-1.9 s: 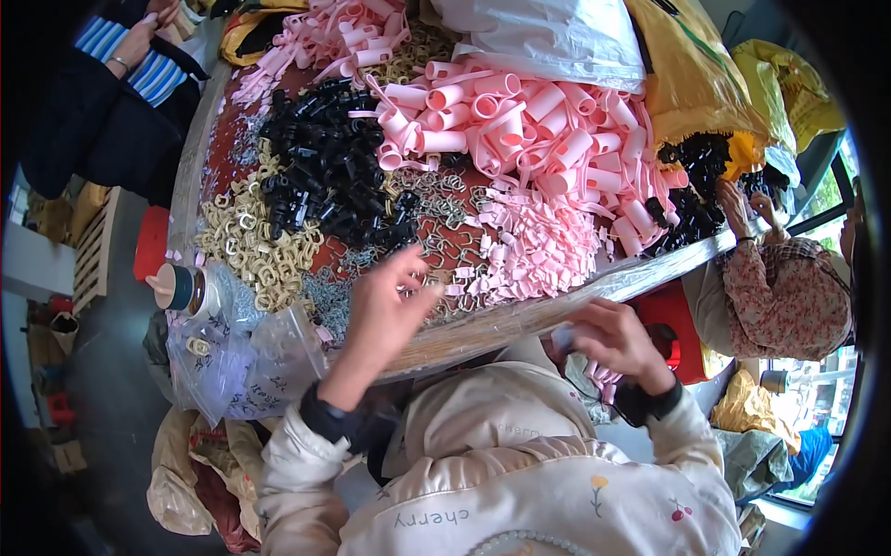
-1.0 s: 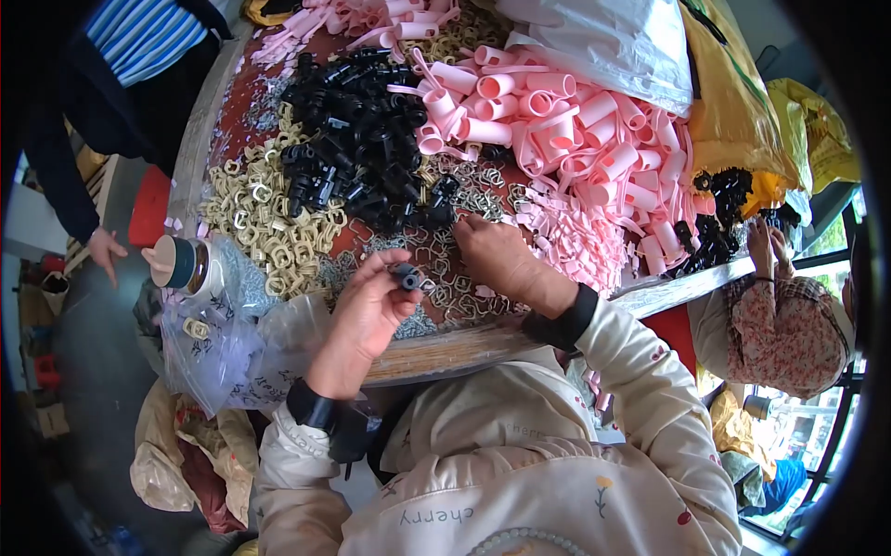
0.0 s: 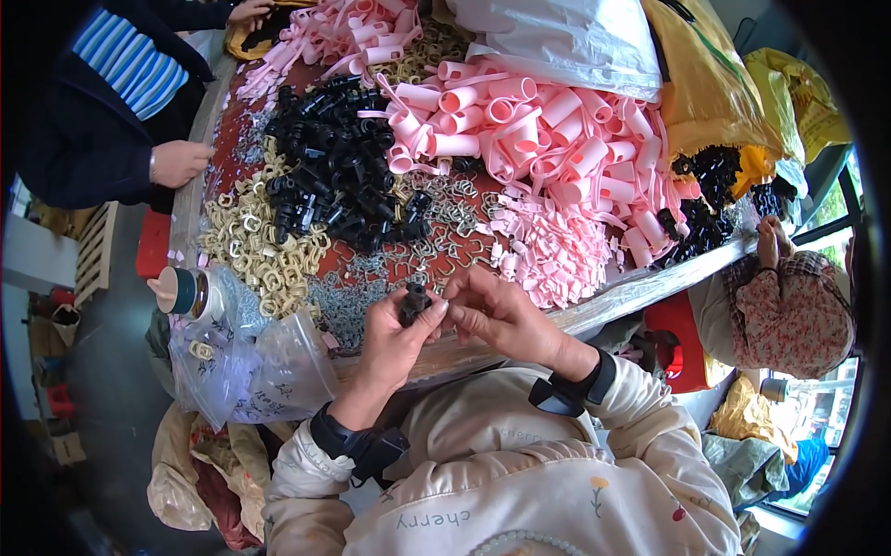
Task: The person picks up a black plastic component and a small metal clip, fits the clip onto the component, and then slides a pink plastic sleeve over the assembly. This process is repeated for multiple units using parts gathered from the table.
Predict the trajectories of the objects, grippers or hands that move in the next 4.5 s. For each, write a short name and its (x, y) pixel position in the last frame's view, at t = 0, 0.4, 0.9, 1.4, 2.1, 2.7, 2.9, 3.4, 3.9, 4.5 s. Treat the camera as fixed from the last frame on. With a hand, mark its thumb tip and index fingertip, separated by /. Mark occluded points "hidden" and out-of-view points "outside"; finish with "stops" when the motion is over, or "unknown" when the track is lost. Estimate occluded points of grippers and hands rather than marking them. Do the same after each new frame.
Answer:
black plastic component: (414, 304) (426, 298) (448, 318) (431, 309) (380, 310) (419, 295) (411, 300) (410, 307) (432, 320) (407, 315)
left hand: (443, 306)/(441, 307) (438, 307)/(448, 307) (431, 327)/(449, 311) (419, 324)/(436, 312) (368, 325)/(375, 317) (402, 313)/(409, 300) (396, 320)/(406, 300) (398, 330)/(406, 308) (420, 338)/(435, 323) (397, 332)/(408, 320)
right hand: (455, 309)/(449, 299) (462, 319)/(462, 308) (464, 335)/(461, 327) (447, 335)/(440, 325) (461, 276)/(458, 265) (440, 311)/(444, 296) (449, 303)/(452, 302) (454, 309)/(458, 314) (458, 335)/(454, 327) (441, 283)/(433, 266)

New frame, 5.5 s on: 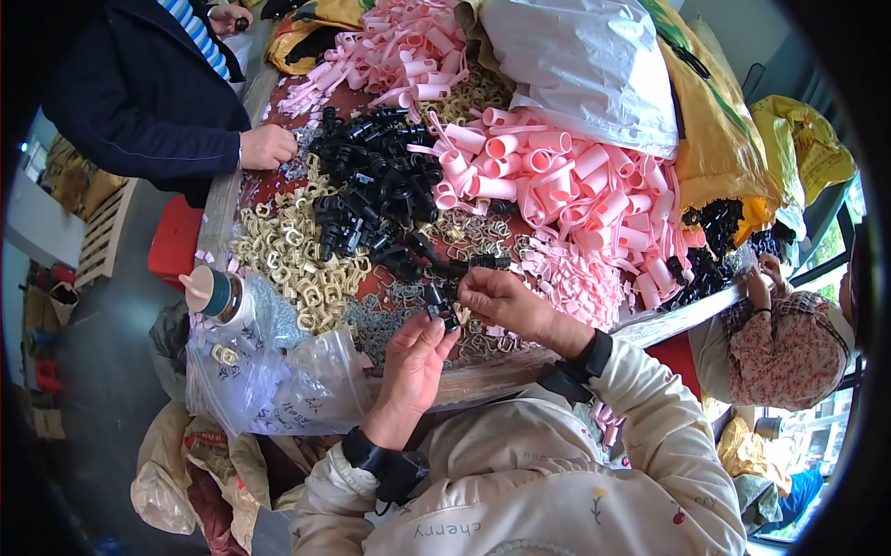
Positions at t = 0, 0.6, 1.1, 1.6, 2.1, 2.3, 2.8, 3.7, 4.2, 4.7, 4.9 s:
black plastic component: (440, 307) (465, 320) (479, 339) (480, 355) (459, 320) (458, 316) (472, 317) (512, 337) (496, 332) (506, 339) (510, 346)
beige plastic ring piece: (461, 313) (473, 312) (487, 346) (485, 345) (460, 335) (460, 332) (474, 330) (506, 347) (489, 344) (494, 341) (495, 351)
left hand: (432, 326)/(436, 314) (456, 336)/(457, 320) (465, 348)/(475, 337) (464, 350)/(480, 346) (457, 339)/(463, 329) (455, 337)/(460, 327) (472, 336)/(474, 321) (504, 344)/(512, 346) (488, 341)/(494, 332) (493, 337)/(498, 321) (494, 350)/(499, 335)
right hand: (460, 301)/(463, 306) (478, 309)/(470, 304) (498, 337)/(494, 331) (493, 343)/(491, 335) (502, 334)/(493, 318) (495, 330)/(483, 313) (497, 337)/(490, 307) (565, 303)/(571, 274) (594, 255)/(600, 237) (565, 338)/(565, 309) (559, 361)/(558, 329)

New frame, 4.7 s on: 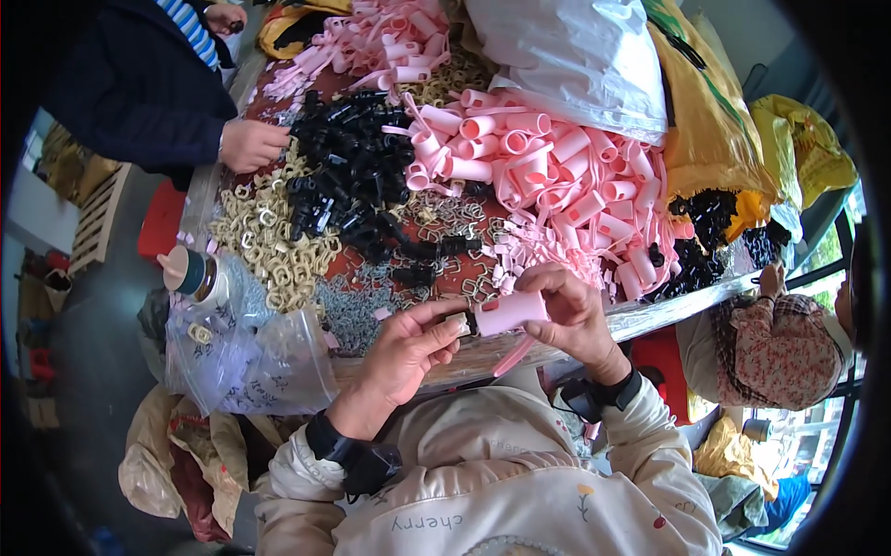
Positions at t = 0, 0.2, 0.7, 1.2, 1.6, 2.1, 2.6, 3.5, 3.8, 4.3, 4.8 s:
black plastic component: (469, 322) (472, 330) (484, 346) (474, 330) (471, 334) hidden hidden hidden hidden hidden hidden
black plastic component: (458, 246) (458, 246) (458, 246) (458, 246) (458, 246) (458, 246) (458, 246) (458, 246) (471, 241) (425, 252) (376, 317)
pink plastic sleeve with strap: (510, 313) (502, 328) (501, 344) (494, 334) (497, 350) (502, 385) (566, 376) (548, 391) hidden hidden hidden
left hand: (454, 320)/(462, 304) (455, 333)/(463, 318) (467, 345)/(474, 331) (477, 345)/(459, 288) (477, 348)/(453, 278) (479, 375)/(477, 309) (504, 343)/(496, 301) (575, 330)/(564, 294) (470, 251)/(472, 222) (440, 248)/(427, 241) (402, 321)/(396, 323)
right hand: (529, 324)/(531, 293) (522, 347)/(522, 313) (501, 368)/(497, 347) (490, 354)/(488, 307) (492, 384)/(491, 304) (485, 419)/(465, 350) (557, 390)/(548, 355) (547, 408)/(542, 373) (613, 412)/(622, 399) (557, 352)/(556, 338) (453, 281)/(452, 266)

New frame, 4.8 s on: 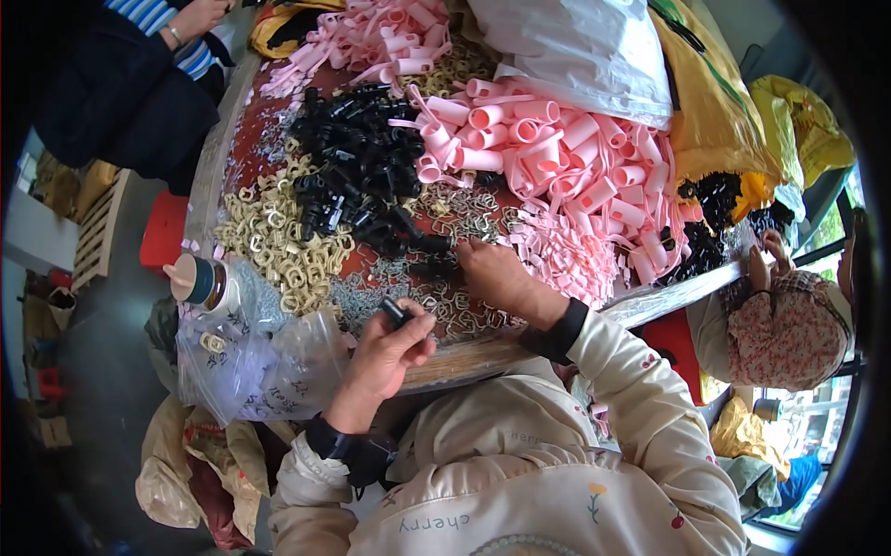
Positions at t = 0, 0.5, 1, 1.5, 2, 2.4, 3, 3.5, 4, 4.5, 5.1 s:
black plastic component: (397, 314) (435, 323) (433, 333) (502, 318) (493, 335) (487, 331) (457, 309) (465, 308) (472, 295) (478, 307) (473, 307)
small metal clip: hidden (462, 299) (483, 316) (533, 316) hidden hidden hidden hidden hidden hidden hidden
small metal clip: hidden hidden hidden hidden hidden hidden hidden hidden (489, 303) (496, 315) (496, 321)
left hand: (424, 317)/(418, 318) (461, 320)/(454, 316) (459, 334)/(456, 328) (491, 313)/(503, 302) (484, 333)/(498, 321) (482, 339)/(495, 326) (443, 320)/(456, 312) (449, 320)/(461, 311) (455, 304)/(467, 293) (462, 318)/(478, 305) (452, 318)/(476, 305)
right hand: (469, 273)/(467, 258) (469, 312)/(468, 318) (481, 326)/(482, 336) (534, 328)/(536, 325) (511, 347)/(512, 335) (502, 345)/(505, 335) (492, 256)/(492, 245) (493, 264)/(493, 255) (491, 307)/(483, 310) (499, 319)/(496, 316) (509, 330)/(507, 325)

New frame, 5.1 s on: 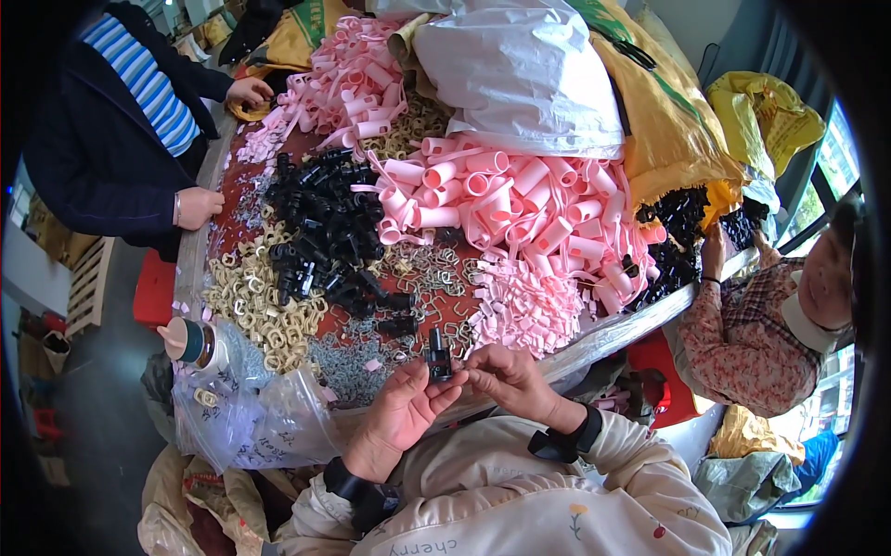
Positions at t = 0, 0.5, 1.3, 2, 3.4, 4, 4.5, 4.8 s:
black plastic component: (439, 356) (451, 359) (470, 376) (460, 371) (407, 356) (437, 345) (459, 356) (465, 362)
small metal clip: (461, 367) (473, 363) (479, 386) hidden hidden hidden hidden hidden
beige plastic ring piece: hidden hidden hidden hidden hidden (459, 335) (472, 359) (471, 353)
left hand: (418, 367)/(441, 354) (434, 373)/(448, 362) (455, 387)/(468, 372) (449, 387)/(460, 378) (395, 370)/(399, 361) (428, 360)/(431, 353) (450, 370)/(453, 357) (456, 373)/(462, 364)
right hand: (473, 374)/(472, 370) (484, 368)/(483, 369) (489, 394)/(491, 384) (486, 380)/(490, 362) (417, 304)/(421, 292) (462, 320)/(461, 329) (478, 346)/(476, 350) (467, 361)/(472, 361)

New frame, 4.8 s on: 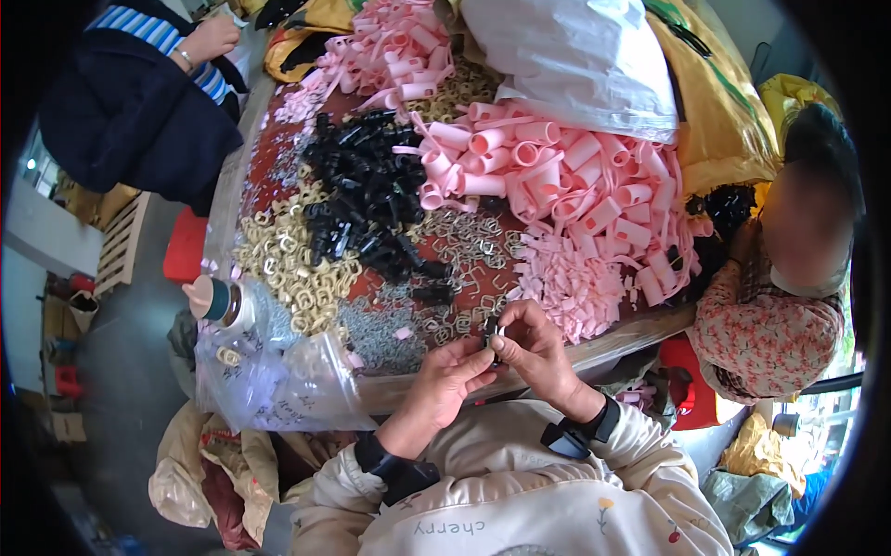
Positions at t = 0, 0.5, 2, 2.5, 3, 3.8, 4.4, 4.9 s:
black plastic component: (493, 341) (396, 344) (447, 334) (484, 331) hidden hidden hidden (494, 340)
beige plastic ring piece: (500, 332) (400, 353) (444, 350) hidden hidden hidden hidden (487, 346)
left hand: (482, 351)/(489, 342) (390, 354)/(402, 343) (445, 351)/(445, 334) (480, 343)/(482, 327) (496, 347)/(500, 332) (511, 353)/(519, 332) (497, 348)/(509, 342) (480, 342)/(495, 339)
right hand: (495, 340)/(500, 340) (514, 312)/(522, 304) (483, 378)/(479, 364) (523, 373)/(515, 337) (521, 368)/(517, 333) (546, 363)/(553, 342) (534, 364)/(536, 345) (621, 251)/(626, 235)

